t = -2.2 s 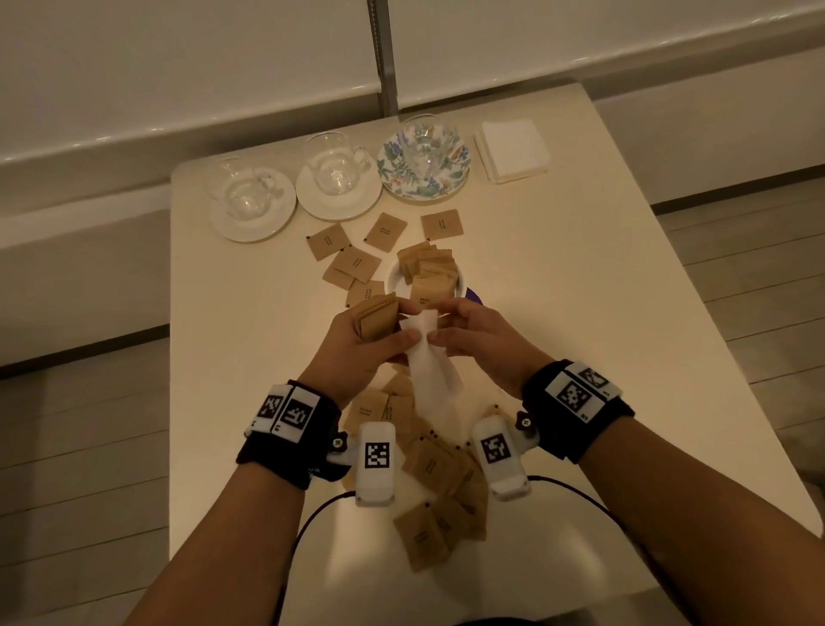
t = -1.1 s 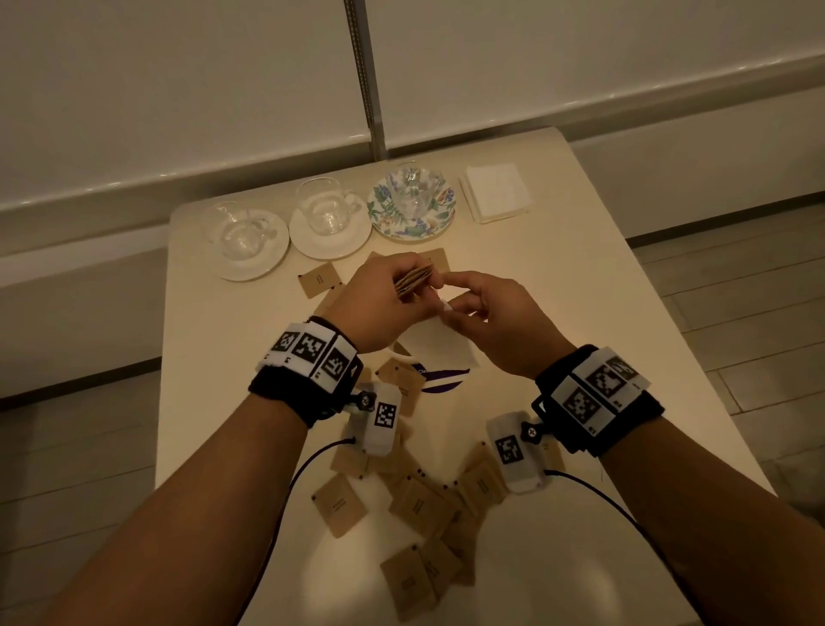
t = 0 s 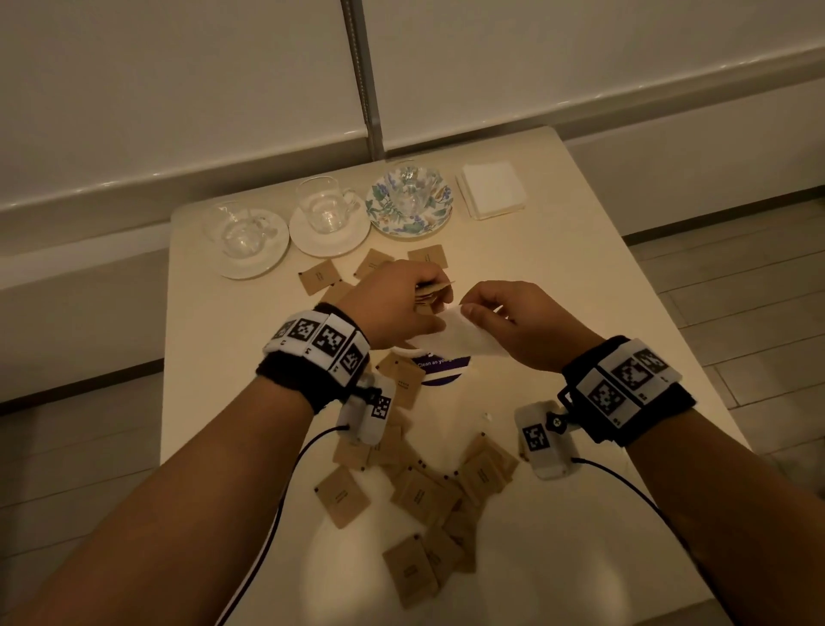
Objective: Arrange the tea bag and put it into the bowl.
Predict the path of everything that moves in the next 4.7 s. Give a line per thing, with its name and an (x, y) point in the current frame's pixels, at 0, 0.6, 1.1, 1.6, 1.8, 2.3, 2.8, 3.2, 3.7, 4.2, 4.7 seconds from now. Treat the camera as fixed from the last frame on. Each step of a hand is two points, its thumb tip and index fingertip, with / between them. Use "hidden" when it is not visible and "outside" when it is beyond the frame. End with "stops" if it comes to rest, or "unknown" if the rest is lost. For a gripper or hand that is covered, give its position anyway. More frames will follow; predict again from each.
white paper napkin: (456, 336) (466, 328) (503, 238) (505, 182) (499, 173) (504, 179) (507, 182) (504, 182) (501, 186) (495, 182) (495, 185)
thick stack of brown tea bags: (432, 289) (437, 283) (441, 214) (465, 172) (464, 160) (490, 173) (490, 179) (489, 180) (485, 179) (479, 173) (487, 154)
left hand: (442, 321)/(447, 300) (454, 312)/(457, 296) (469, 229)/(467, 221) (483, 189)/(480, 182) (479, 178)/(475, 174) (504, 194)/(488, 178) (490, 198)/(483, 185) (501, 200)/(485, 186) (491, 198)/(479, 181) (478, 180)/(473, 177) (497, 170)/(498, 164)
right hand: (468, 306)/(463, 317) (480, 296)/(484, 291) (514, 236)/(510, 227) (524, 177)/(530, 166) (514, 168)/(521, 156) (516, 161)/(515, 170) (516, 164)/(521, 171) (514, 174)/(520, 189) (511, 194)/(519, 180) (504, 164)/(511, 156) (512, 154)/(503, 141)

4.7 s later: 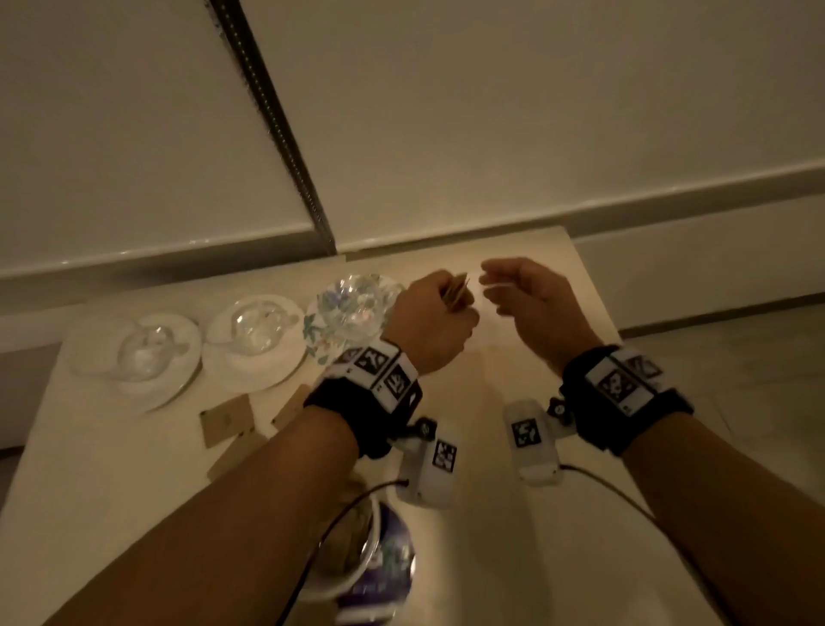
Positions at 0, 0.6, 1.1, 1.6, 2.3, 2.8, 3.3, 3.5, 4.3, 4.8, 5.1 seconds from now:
thick stack of brown tea bags: (455, 290) outside outside outside outside outside outside outside outside outside outside
left hand: (469, 313)/(470, 306) outside outside outside outside outside outside outside outside outside outside
right hand: (494, 287)/(482, 269) outside outside outside outside outside outside outside outside outside outside

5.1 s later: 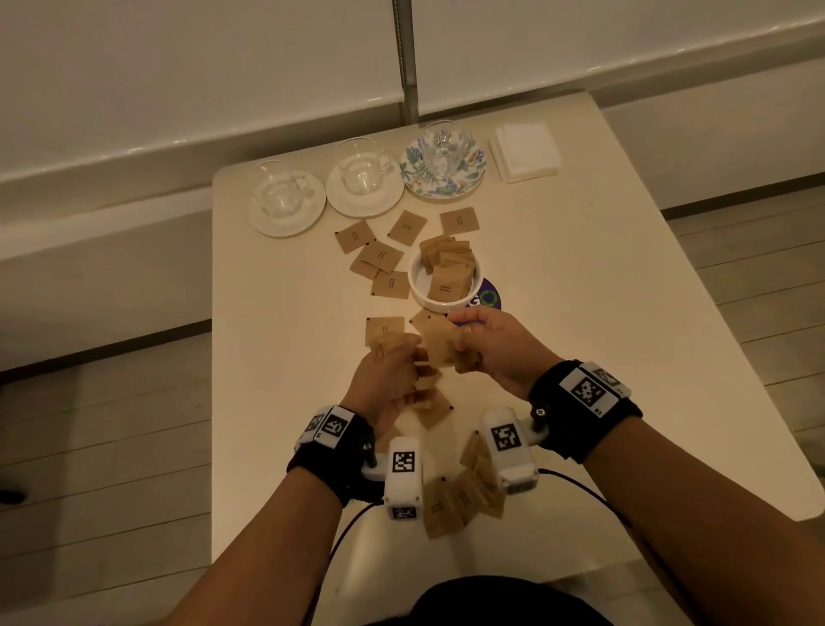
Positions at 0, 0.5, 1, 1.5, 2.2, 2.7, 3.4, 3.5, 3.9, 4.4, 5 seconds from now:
thick stack of brown tea bags: (394, 348) (389, 352) (425, 355) (427, 384) (431, 372) (435, 378) (451, 380) (443, 380) (426, 379) (421, 391) (419, 403)
brown tea bag: (565, 379) (565, 379) (565, 379) (565, 379) (570, 385) (548, 383) (494, 378) (494, 373) (472, 383) hidden hidden
left hand: (419, 339)/(427, 344) (416, 333)/(421, 333) (417, 314)/(447, 331) (446, 367)/(461, 357) (468, 359)/(454, 372) (472, 364)/(463, 371) (470, 348)/(477, 355) (467, 350)/(466, 357) (449, 359)/(456, 361) (449, 396)/(454, 380) (456, 411)/(456, 402)
right hand: (455, 341)/(445, 321) (450, 336)/(456, 326) (419, 386)/(424, 335) (425, 418)/(407, 354) (554, 402)/(578, 360) (540, 388)/(549, 388) (473, 368)/(479, 373) (472, 364)/(470, 366) (469, 377)/(464, 369) (441, 447)/(424, 361) (421, 459)/(411, 372)

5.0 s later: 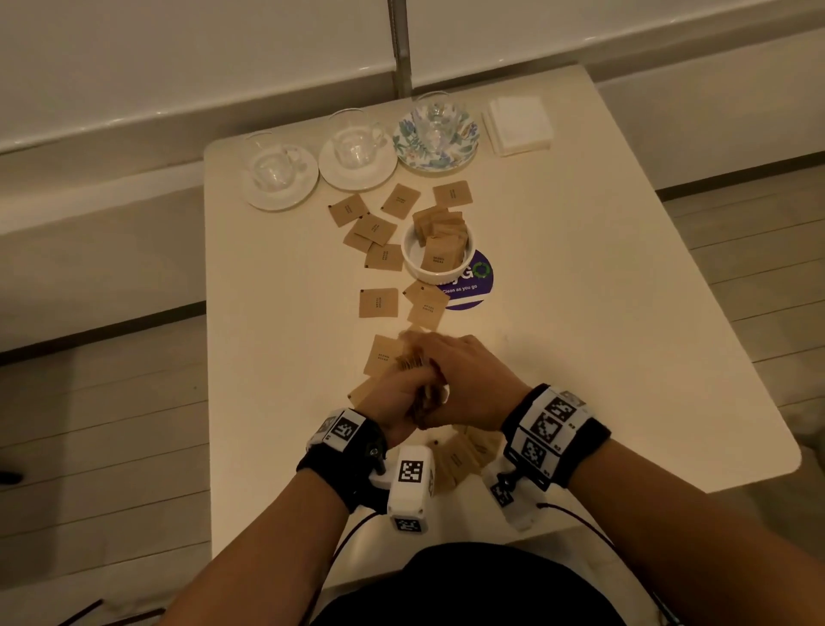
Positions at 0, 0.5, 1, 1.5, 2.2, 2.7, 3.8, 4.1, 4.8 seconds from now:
thick stack of brown tea bags: (412, 367) (373, 360) (372, 349) (385, 339) (377, 328) (396, 344) (415, 328) (428, 319) (441, 231)
brown tea bag: hidden (426, 460) (432, 380) (409, 306) (420, 323) (401, 332) hidden hidden hidden
left hand: (448, 374)/(448, 365) (404, 350)/(403, 357) (396, 339)/(394, 345) (390, 310)/(407, 320) (389, 306)/(395, 303) (400, 316)/(413, 323) (445, 333)/(449, 313) (450, 299)/(463, 318) (411, 233)/(413, 232)
right hand: (414, 419)/(404, 337) (438, 477)/(424, 424) (450, 375)/(443, 369) (432, 312)/(432, 303) (438, 318)/(439, 296) (426, 332)/(408, 297) (409, 373)/(397, 305) (422, 342)/(413, 317) (434, 252)/(444, 232)

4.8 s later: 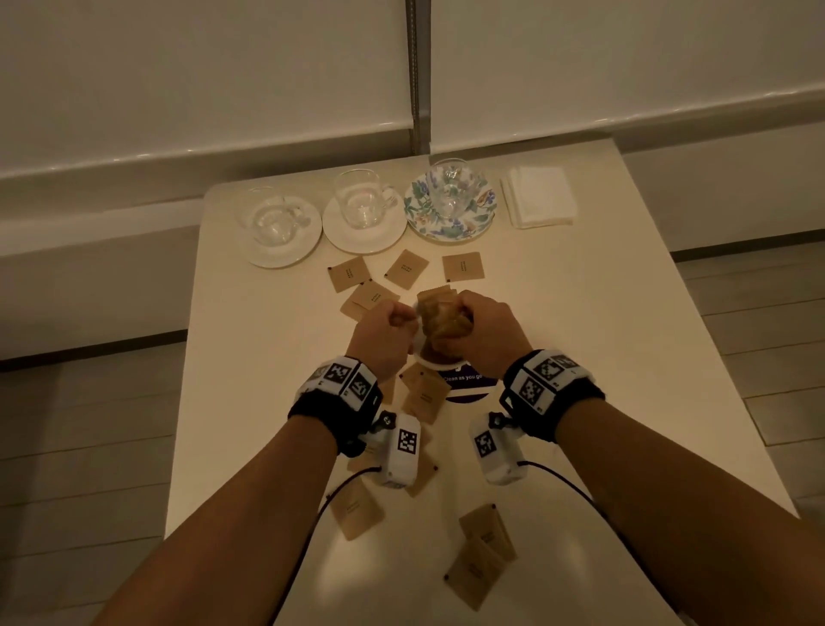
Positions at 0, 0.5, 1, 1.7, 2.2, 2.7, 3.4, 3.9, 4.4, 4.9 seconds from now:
small bunch of brown tea bags: (480, 558) (480, 558) (480, 558) (480, 558) (480, 558) (480, 558) (472, 564) (482, 513) (425, 451) (419, 446)
left hand: (412, 318)/(416, 316) (441, 321)/(435, 321) (428, 320)/(430, 318) (460, 351)/(436, 330) (449, 357)/(438, 312) (455, 339)/(427, 310) (434, 446)/(428, 430) (476, 524)/(475, 475) (430, 462)/(435, 451) (417, 422)/(428, 431)
right hand: (436, 343)/(449, 322) (425, 351)/(424, 321) (440, 335)/(444, 320) (472, 325)/(478, 320) (469, 323)/(469, 321) (475, 320)/(476, 318) (470, 573)/(469, 504) (474, 506)/(479, 498) (479, 461)/(480, 453) (439, 433)/(430, 429)

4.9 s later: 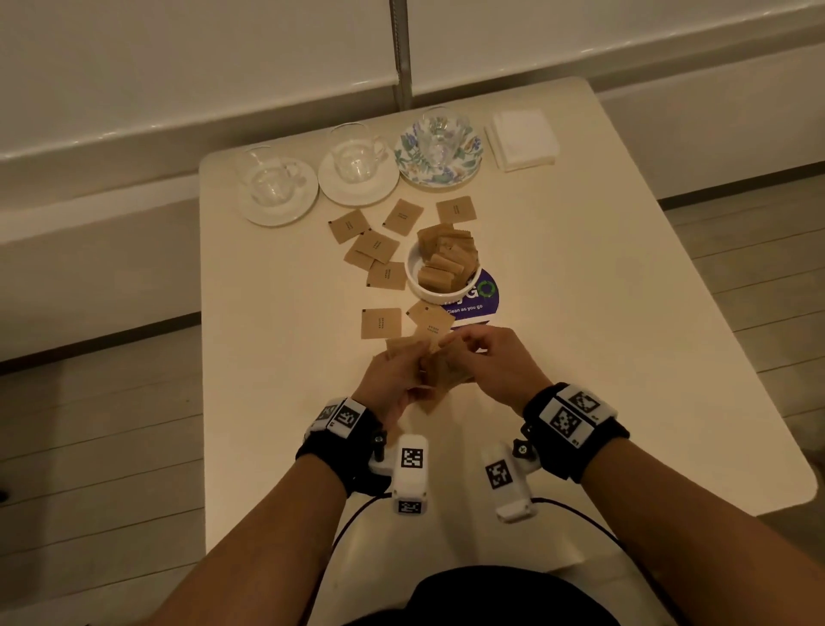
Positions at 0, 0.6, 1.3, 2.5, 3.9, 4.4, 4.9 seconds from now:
brown tea bag: (380, 323) (380, 323) (380, 323) (380, 323) (380, 323) (379, 323) (374, 340)
small bunch of brown tea bags: (432, 363) (406, 372) (335, 347) (412, 355) (395, 351) (325, 326) (307, 304)
left hand: (428, 341)/(438, 348) (406, 345)/(423, 354) (362, 343)/(365, 348) (433, 362)/(438, 347) (408, 338)/(415, 334) (362, 332)/(362, 336) (339, 305)/(338, 311)
right hand: (449, 347)/(441, 342) (425, 371)/(432, 383) (433, 374)/(438, 373) (448, 351)/(458, 346) (394, 410)/(387, 321) (386, 362)/(376, 320) (383, 344)/(381, 330)

